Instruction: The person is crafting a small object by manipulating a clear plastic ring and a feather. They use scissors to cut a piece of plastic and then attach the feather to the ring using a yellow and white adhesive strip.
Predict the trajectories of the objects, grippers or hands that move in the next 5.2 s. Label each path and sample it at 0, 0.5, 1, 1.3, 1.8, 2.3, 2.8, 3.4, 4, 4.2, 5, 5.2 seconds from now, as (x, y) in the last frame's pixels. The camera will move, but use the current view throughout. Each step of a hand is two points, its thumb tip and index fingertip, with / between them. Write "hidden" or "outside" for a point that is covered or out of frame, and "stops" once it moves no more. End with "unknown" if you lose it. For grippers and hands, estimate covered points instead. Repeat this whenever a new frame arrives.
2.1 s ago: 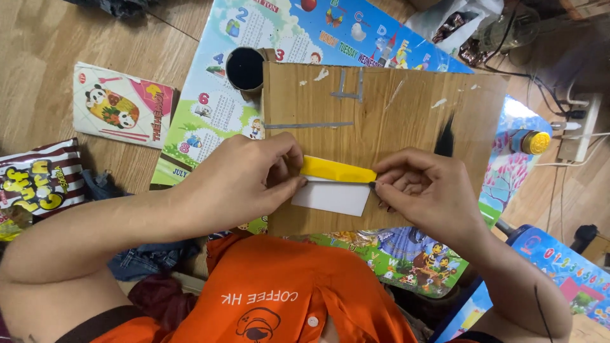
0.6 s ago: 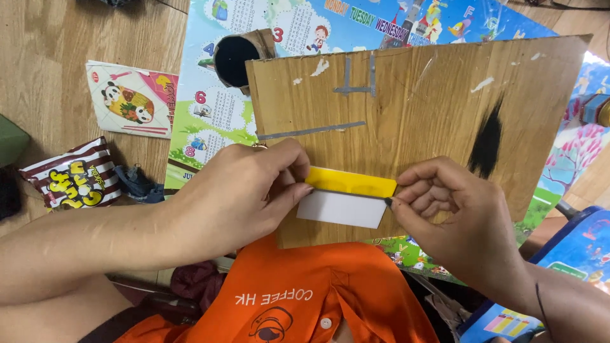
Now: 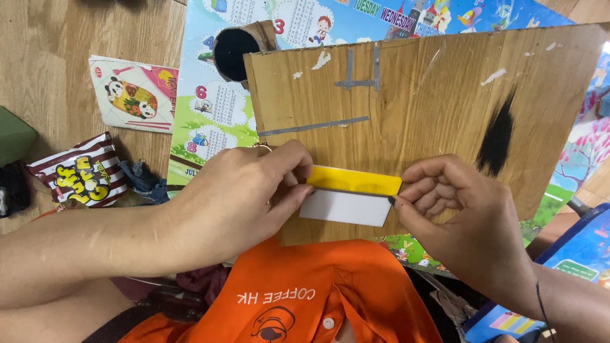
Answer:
yellow and white card: (350, 195) (350, 195) (350, 195) (350, 195) (350, 195) (350, 195) (343, 203) (335, 202) (343, 188) (340, 184) (338, 177) (337, 174)
thin dark grey strip: (352, 192) (350, 193) (347, 203) (345, 210) (345, 210) (345, 210) (337, 205) (329, 208) (338, 194) (336, 190) (334, 179) (332, 177)
left hand: (304, 188)/(303, 176) (295, 185)/(295, 186) (302, 192)/(273, 201) (271, 202)/(270, 184) (314, 231)/(314, 201) (316, 241)/(296, 184) (308, 247)/(284, 182) (301, 239)/(272, 186) (289, 197)/(275, 205) (282, 192)/(277, 192) (279, 198)/(286, 180) (264, 189)/(269, 168)
right hand: (399, 203)/(404, 185) (394, 202)/(402, 183) (398, 201)/(414, 192) (424, 202)/(438, 182) (393, 236)/(385, 224) (403, 224)/(384, 218) (357, 225)/(342, 218) (316, 227)/(303, 217) (348, 224)/(335, 220) (351, 223)/(335, 219) (353, 224)/(344, 229) (351, 220)/(342, 225)

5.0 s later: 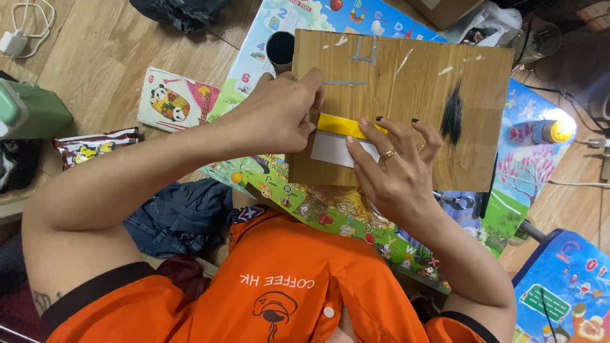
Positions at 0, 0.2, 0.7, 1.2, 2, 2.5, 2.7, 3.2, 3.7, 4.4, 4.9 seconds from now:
yellow and white card: (345, 141) (344, 140) (349, 148) (343, 144) (342, 129) stops
small metal scissors: (456, 201) (456, 201) (456, 201) (456, 201) (456, 201) (449, 207) (453, 207) (442, 211) (436, 218) (319, 266) (305, 208)
left hand: (305, 126)/(314, 109) (295, 120)/(302, 105) (318, 160)/(312, 105) (310, 159)/(304, 104) (324, 160)/(321, 115) (314, 135)/(308, 131) (315, 130)/(312, 131) (306, 141)/(306, 130) (279, 144)/(281, 134) stops
right hand: (358, 150)/(353, 145) (357, 149)/(351, 144) (353, 154)/(344, 144) (320, 142)/(308, 135) (445, 196)/(441, 191) (441, 216)/(449, 213) (440, 211)/(451, 204) (452, 224)/(457, 211) (448, 225)/(451, 203) (344, 265)/(320, 250) (309, 213)/(301, 218)

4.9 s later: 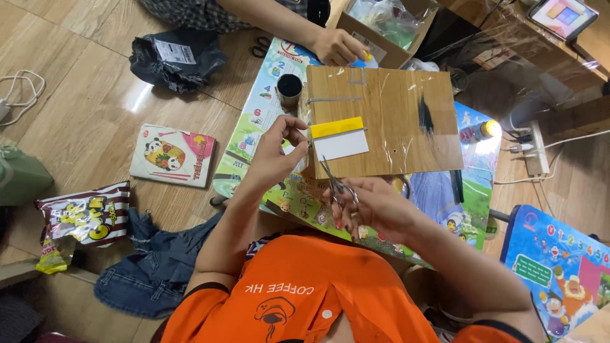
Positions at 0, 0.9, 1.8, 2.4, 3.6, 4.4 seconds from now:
small metal scissors: (336, 185) (321, 157) (323, 156) (460, 204) hidden hidden
clear tape ring: (396, 188) (396, 188) (396, 188) (396, 188) (381, 194) (443, 182)
left hand: (303, 145)/(305, 129) (299, 143)/(299, 123) (300, 143)/(292, 116) (225, 145)/(218, 141) (241, 128)/(235, 121) (367, 107)/(369, 89)
right hand: (340, 190)/(330, 200) (318, 159)/(324, 173) (316, 158)/(325, 172) (452, 205)/(463, 197) (399, 191)/(403, 190) (463, 176)/(471, 161)

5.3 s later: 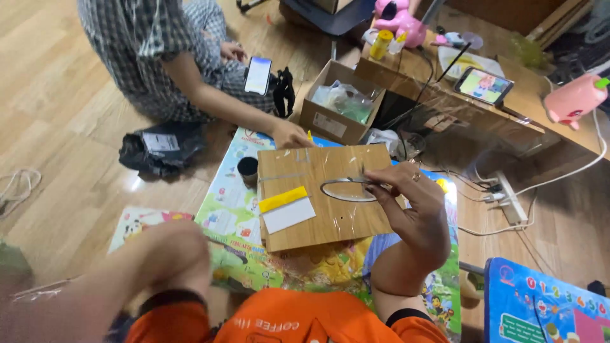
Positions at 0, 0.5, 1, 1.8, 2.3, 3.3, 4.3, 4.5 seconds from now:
clear tape ring: (350, 190) (344, 166) (351, 179) (328, 177) (319, 166) (302, 199) (305, 187) (321, 184)
left hand: (207, 115)/(203, 97) (73, 148)/(65, 127) (39, 228)/(18, 204) (312, 178)/(316, 166) (311, 167)/(308, 161) (315, 191)/(302, 184) (253, 215)/(256, 205) (232, 218)/(237, 200)
right hand: (370, 185)/(365, 174) (367, 158)/(364, 150) (375, 166)/(374, 160) (352, 174)/(357, 150) (344, 165)/(346, 155) (293, 236)/(319, 157) (322, 188)/(320, 176) (330, 183)/(330, 172)

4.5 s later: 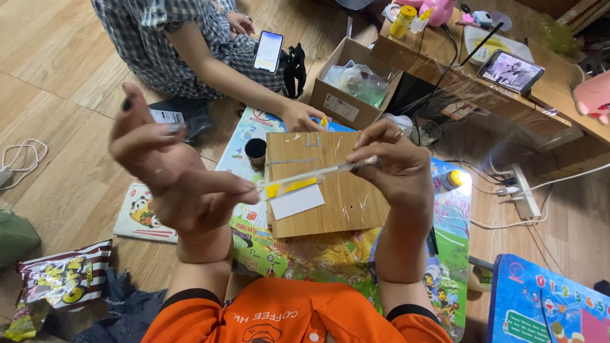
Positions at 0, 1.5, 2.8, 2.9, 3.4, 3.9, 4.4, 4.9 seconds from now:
clear tape ring: (348, 168) (294, 202) (292, 217) (292, 214) (308, 233) (314, 241) (315, 243) (294, 240)
left hand: (250, 202)/(255, 183) (280, 164)/(276, 157) (301, 185)/(299, 175) (307, 184)/(303, 174) (335, 237)/(337, 211) (335, 241)/(331, 234) (326, 237)/(328, 232) (314, 228)/(312, 218)
right hand: (350, 168)/(352, 156) (299, 205)/(280, 192) (291, 239)/(285, 205) (290, 228)/(286, 195) (347, 236)/(366, 202) (361, 212)/(359, 210) (353, 208)/(350, 211) (384, 207)/(397, 215)

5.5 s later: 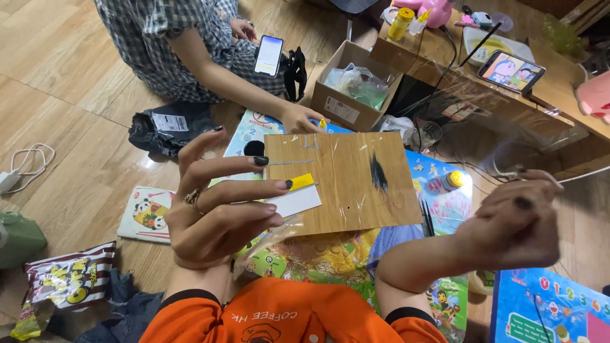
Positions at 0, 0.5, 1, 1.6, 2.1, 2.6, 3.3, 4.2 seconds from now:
clear tape ring: (269, 243) (292, 252) (290, 220) (317, 221) (349, 211) (340, 229) (353, 268) (364, 258)
torn piece of clear tape: (510, 174) (495, 166) hidden hidden hidden hidden hidden hidden
left hand: (271, 219)/(272, 208) (294, 213)/(287, 205) (295, 202)/(286, 198) (249, 145)/(249, 142) (246, 143)/(248, 141) (192, 167)/(193, 146) (354, 258)/(352, 259) (376, 256)/(371, 255)
right hand: (535, 204)/(487, 218) (527, 178)/(511, 173) (273, 228)/(278, 217) (299, 196)/(299, 173) (334, 188)/(335, 185) (335, 212)/(336, 211) (359, 266)/(353, 254) (416, 287)/(418, 269)

